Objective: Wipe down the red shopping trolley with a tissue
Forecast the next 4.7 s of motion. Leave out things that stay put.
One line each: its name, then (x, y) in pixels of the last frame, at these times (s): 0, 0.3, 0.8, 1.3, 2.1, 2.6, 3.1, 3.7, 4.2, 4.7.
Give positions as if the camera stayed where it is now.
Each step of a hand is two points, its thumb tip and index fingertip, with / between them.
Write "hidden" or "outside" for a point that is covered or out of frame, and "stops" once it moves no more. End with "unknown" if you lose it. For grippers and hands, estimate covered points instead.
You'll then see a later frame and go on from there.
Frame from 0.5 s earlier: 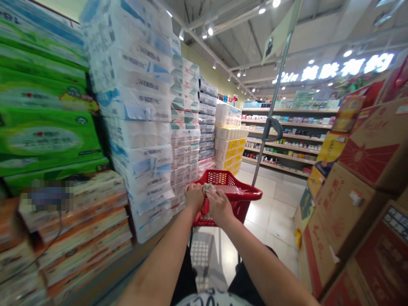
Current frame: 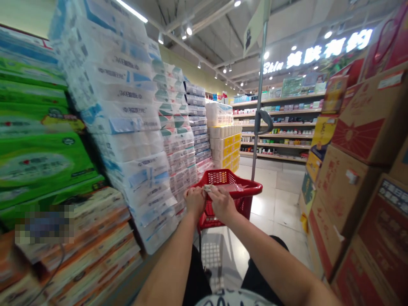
crumpled white tissue: (208, 189) (229, 182) (223, 198) (220, 200) (216, 204) (216, 204) (212, 202) (206, 206) (202, 205) (198, 202)
left hand: (204, 191)/(205, 194) (206, 190)/(205, 194) (214, 189)/(214, 185) unknown
right hand: (217, 198)/(209, 189) (229, 190)/(224, 181) (223, 184)/(222, 171) (243, 183)/(244, 190) stops

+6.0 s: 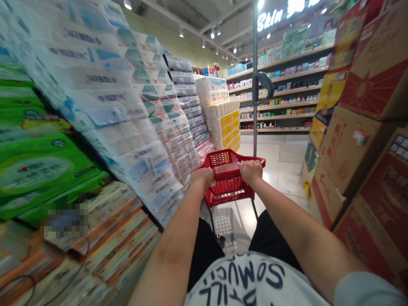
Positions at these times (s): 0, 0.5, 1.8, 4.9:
red shopping trolley: (228, 178) (228, 179) (223, 178) (218, 181)
left hand: (211, 171)/(210, 178) (212, 174)/(211, 177) (211, 169)/(210, 169) (213, 169)/(214, 170)
right hand: (242, 162)/(243, 170) (240, 163)/(242, 170) (235, 164)/(237, 171) (229, 168)/(231, 174)

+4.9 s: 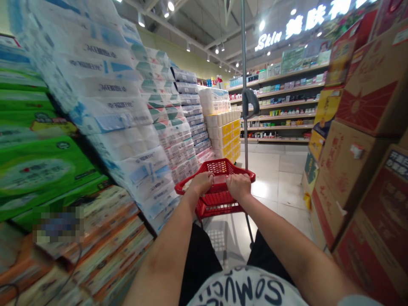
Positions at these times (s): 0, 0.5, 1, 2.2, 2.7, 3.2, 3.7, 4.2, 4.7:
crumpled white tissue: (188, 185) (191, 183) (190, 188) (192, 185) (218, 186) (216, 180) (216, 181) (215, 182) (216, 188)

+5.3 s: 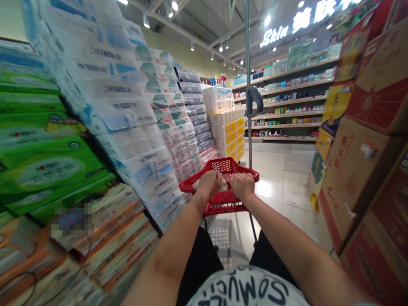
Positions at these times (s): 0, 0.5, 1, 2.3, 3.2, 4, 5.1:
crumpled white tissue: (222, 184) (224, 184) (224, 177) (226, 176) (233, 170) (235, 174) (247, 174)
right hand: (233, 174)/(234, 180) (233, 174)/(234, 180) (234, 174)/(235, 180) (226, 176)/(225, 170) (234, 171)/(235, 174) (236, 174)/(237, 178) (236, 175)/(237, 175)

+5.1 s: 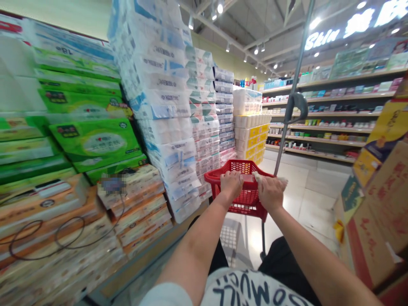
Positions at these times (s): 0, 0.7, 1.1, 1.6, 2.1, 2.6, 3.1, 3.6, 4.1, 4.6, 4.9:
crumpled white tissue: (271, 179) (269, 178) (272, 177) (270, 178) (269, 179) (270, 178) (256, 175) (271, 169) (259, 176) stops
right hand: (260, 178)/(260, 178) (259, 176)/(260, 181) (259, 175)/(260, 181) (260, 178)/(260, 178) (261, 181)/(260, 176) (262, 183)/(260, 177) (261, 173)/(258, 172) (276, 160)/(270, 158) (256, 173)/(263, 183) (258, 174)/(261, 182) (259, 185)/(259, 178)

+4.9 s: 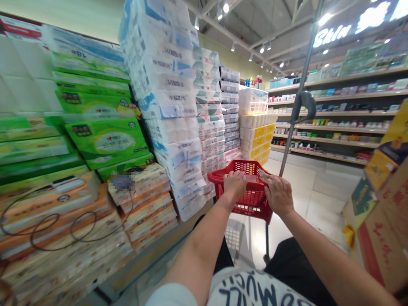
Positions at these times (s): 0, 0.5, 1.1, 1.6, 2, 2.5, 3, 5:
crumpled white tissue: (265, 177) (266, 176) (265, 175) (266, 176) (269, 177) (270, 175) (271, 178) (275, 194)
right hand: (267, 185)/(266, 179) (265, 183)/(263, 174) (265, 173)/(267, 181) (268, 174)/(267, 180) (272, 175)/(269, 177) (273, 180)/(270, 178) (275, 179)/(272, 179) (259, 176)/(265, 182)

